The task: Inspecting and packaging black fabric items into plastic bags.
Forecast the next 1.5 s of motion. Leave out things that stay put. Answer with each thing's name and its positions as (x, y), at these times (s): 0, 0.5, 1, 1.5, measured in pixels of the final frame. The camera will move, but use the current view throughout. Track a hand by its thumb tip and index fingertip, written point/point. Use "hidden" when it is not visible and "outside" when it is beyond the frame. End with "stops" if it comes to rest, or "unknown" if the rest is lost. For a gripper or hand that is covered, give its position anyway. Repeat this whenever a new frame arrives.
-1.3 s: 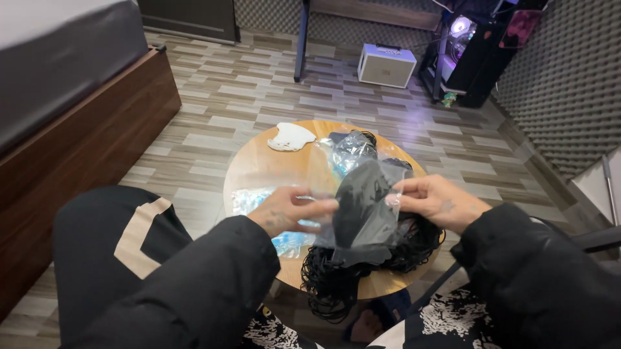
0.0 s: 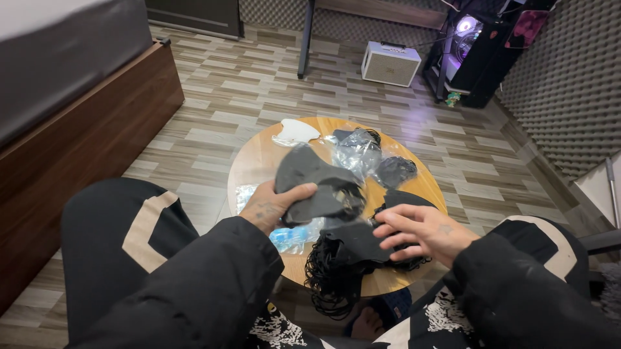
clear plastic bag of black fabric masks: (317, 187) (326, 188) (354, 186) (366, 185)
left hand: (324, 189)/(310, 191) (325, 188)/(326, 188) (326, 191)/(320, 192) (354, 210)/(350, 202)
right hand: (383, 215)/(376, 223) (335, 218)/(324, 217) (375, 206)/(375, 207) (385, 193)/(387, 184)

